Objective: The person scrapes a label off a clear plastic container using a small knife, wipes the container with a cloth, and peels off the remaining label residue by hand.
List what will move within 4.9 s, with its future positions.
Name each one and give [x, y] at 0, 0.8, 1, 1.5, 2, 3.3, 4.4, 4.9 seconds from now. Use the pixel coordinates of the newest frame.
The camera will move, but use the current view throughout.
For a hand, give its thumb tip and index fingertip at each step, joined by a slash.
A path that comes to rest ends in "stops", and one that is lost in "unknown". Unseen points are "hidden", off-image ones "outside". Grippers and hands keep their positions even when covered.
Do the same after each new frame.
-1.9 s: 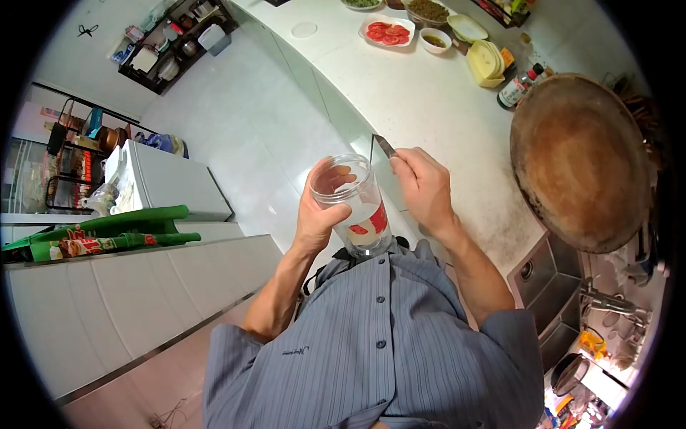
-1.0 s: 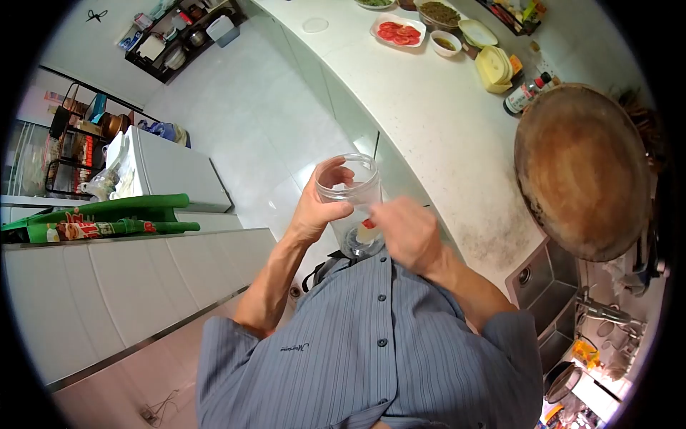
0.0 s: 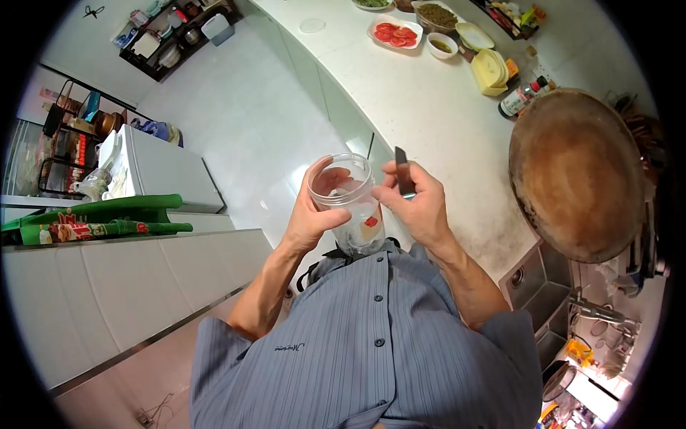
clear plastic jar: [349, 201] [355, 198] [354, 195] [361, 193] [363, 186] [370, 179] [341, 186] [335, 183]
small knife with light blue handle: [405, 182] [416, 180] [420, 187] [421, 165] [416, 172] [424, 164] [435, 202] [441, 199]
left hand: [340, 215]/[334, 159] [358, 217]/[337, 155] [356, 211]/[334, 153] [358, 212]/[348, 151] [377, 220]/[349, 147] [385, 209]/[359, 141] [358, 208]/[351, 154] [356, 211]/[363, 163]
right hand: [378, 188]/[384, 173] [393, 178]/[395, 180] [399, 184]/[398, 184] [415, 167]/[420, 157] [418, 180]/[420, 175] [425, 174]/[424, 169] [412, 203]/[412, 202] [414, 203]/[416, 198]

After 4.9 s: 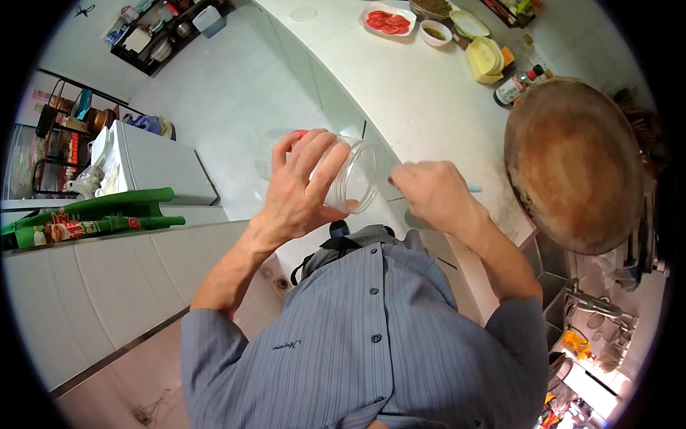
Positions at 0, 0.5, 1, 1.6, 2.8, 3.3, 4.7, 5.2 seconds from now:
clear plastic jar: [322, 171] [320, 162] [321, 161] [328, 155] [345, 170] [335, 189] [330, 207] [332, 203]
small knife with light blue handle: [433, 187] [432, 189] [429, 178] [390, 182] [406, 157] [401, 169] [387, 192] [401, 183]
left hand: [345, 199]/[349, 150] [340, 194]/[352, 144] [340, 194]/[353, 143] [349, 178]/[340, 125] [342, 187]/[344, 125] [333, 189]/[356, 145] [344, 188]/[349, 173] [349, 185]/[349, 169]
right hand: [405, 190]/[407, 186] [402, 190]/[404, 189] [400, 180]/[403, 180] [381, 190]/[381, 190] [379, 166]/[373, 158] [376, 186]/[374, 181] [382, 191]/[379, 187] [384, 185]/[387, 184]

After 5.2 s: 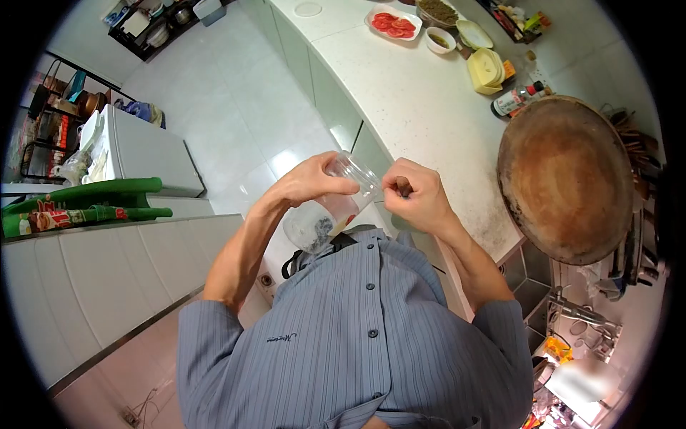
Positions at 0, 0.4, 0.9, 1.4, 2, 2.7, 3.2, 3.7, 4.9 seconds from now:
clear plastic jar: [332, 204] [331, 200] [331, 202] [334, 204] [337, 204] [359, 163] [353, 164] [360, 170] [365, 185]
small knife with light blue handle: [404, 188] [406, 187] [405, 187] [395, 192] [394, 196] [427, 169] [426, 169] [429, 169] [417, 162]
left hand: [352, 187]/[350, 170] [344, 185]/[343, 161] [352, 193]/[347, 162] [355, 197]/[348, 167] [361, 199]/[349, 168] [368, 191]/[349, 128] [372, 190]/[375, 140] [375, 199]/[376, 142] [375, 215]/[362, 146]
right hand: [387, 189]/[390, 188] [392, 188]/[388, 181] [384, 187]/[383, 186] [386, 192]/[387, 191] [388, 195]/[394, 194] [407, 170]/[395, 168] [404, 172]/[400, 179] [408, 175]/[408, 181] [398, 158]/[400, 159]

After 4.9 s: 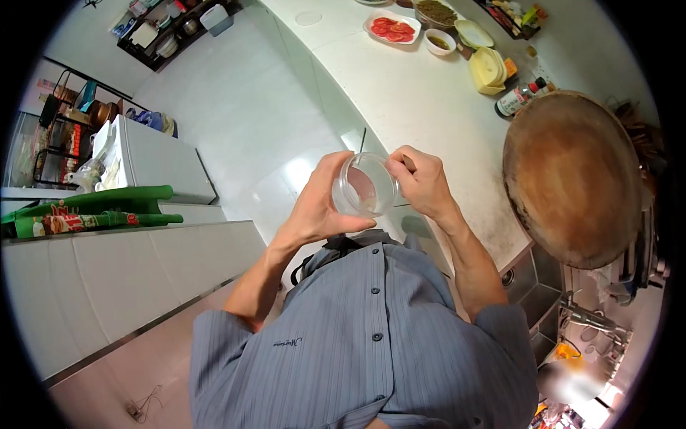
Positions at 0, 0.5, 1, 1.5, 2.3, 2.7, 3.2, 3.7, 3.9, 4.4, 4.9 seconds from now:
clear plastic jar: [356, 191] [352, 195] [348, 201] [341, 208] [333, 214] [328, 209] [328, 210] [322, 214] [316, 211] [319, 211] [314, 215]
small knife with light blue handle: [409, 166] [420, 169] [406, 165] [399, 160] [386, 170] [398, 163] [397, 171] [379, 166] [388, 198] [367, 195] [365, 171]
left hand: [367, 220]/[351, 153] [355, 220]/[359, 159] [352, 227]/[357, 163] [333, 236]/[357, 175] [318, 242]/[359, 189] [307, 236]/[355, 184] [300, 229]/[354, 178] [283, 218]/[346, 178] [280, 212]/[341, 170] [284, 199]/[338, 172] [284, 209]/[333, 179]
right hand: [390, 163]/[393, 164] [400, 162]/[397, 167] [379, 166]/[379, 168] [372, 166]/[373, 171] [364, 178]/[370, 185] [368, 161]/[367, 165] [368, 166]/[366, 168] [349, 166]/[354, 167] [371, 168]/[365, 179] [371, 196]/[363, 183] [371, 179]/[364, 168]

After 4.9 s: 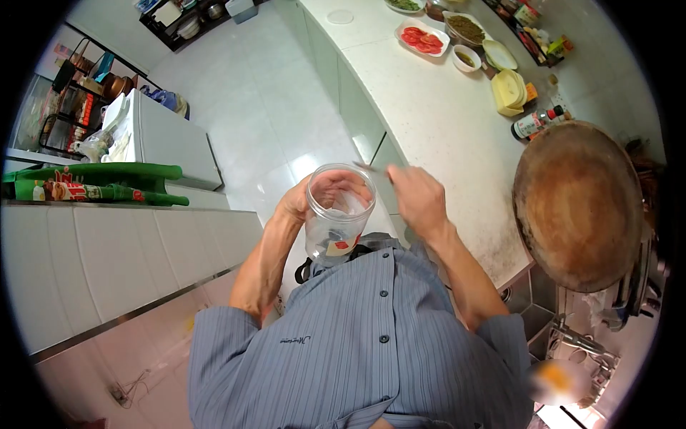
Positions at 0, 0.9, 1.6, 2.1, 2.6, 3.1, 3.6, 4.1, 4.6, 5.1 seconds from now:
clear plastic jar: [338, 212] [353, 212] [358, 224] [360, 226] [361, 237] [362, 243] [360, 246] [356, 246] [352, 241] [350, 239]
small knife with light blue handle: [392, 175] [390, 158] [403, 185] [437, 189] [463, 191] [465, 226] [446, 212] [441, 220] [444, 222] [444, 209]
left hand: [310, 203]/[359, 179] [342, 202]/[382, 179] [365, 221]/[388, 195] [386, 228]/[386, 187] [398, 248]/[384, 204] [393, 261]/[389, 212] [393, 259]/[379, 212] [390, 253]/[372, 219] [385, 248]/[371, 215] [384, 244]/[369, 214]
right hand: [396, 183]/[392, 171] [391, 158]/[377, 143] [399, 199]/[378, 181] [436, 187]/[425, 178] [437, 200]/[438, 189] [446, 239]/[444, 231] [436, 230]/[434, 220] [410, 234]/[403, 212] [417, 224]/[424, 220] [422, 207]/[429, 205]

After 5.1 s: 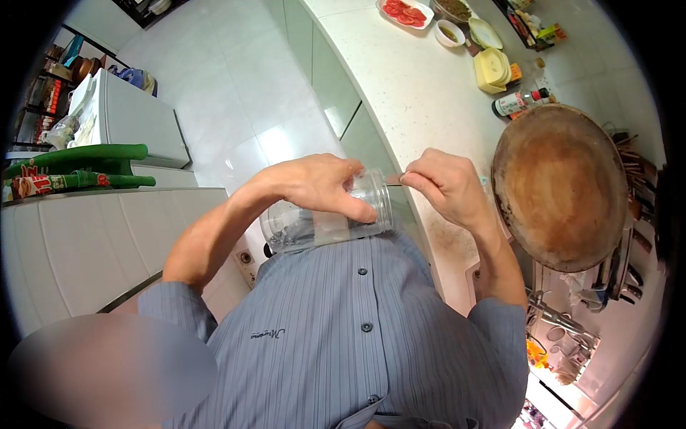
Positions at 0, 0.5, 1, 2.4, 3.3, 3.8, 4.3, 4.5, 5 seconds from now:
small knife with light blue handle: [431, 180] [450, 174] [450, 183] [453, 174] [448, 176] [447, 176] [420, 203] [416, 207] [420, 223]
left hand: [366, 217]/[347, 185] [372, 223]/[350, 185] [374, 222]/[352, 187] [373, 216]/[347, 190] [372, 220]/[352, 191] [373, 215]/[350, 190] [372, 204]/[346, 189] [370, 205]/[343, 190] [363, 201]/[340, 183]
right hand: [407, 177]/[414, 176] [418, 180]/[425, 172] [415, 195]/[427, 186] [414, 191]/[431, 184] [414, 193]/[426, 185] [416, 185]/[420, 178] [397, 193]/[396, 183] [400, 192]/[401, 189] [405, 216]/[409, 212]

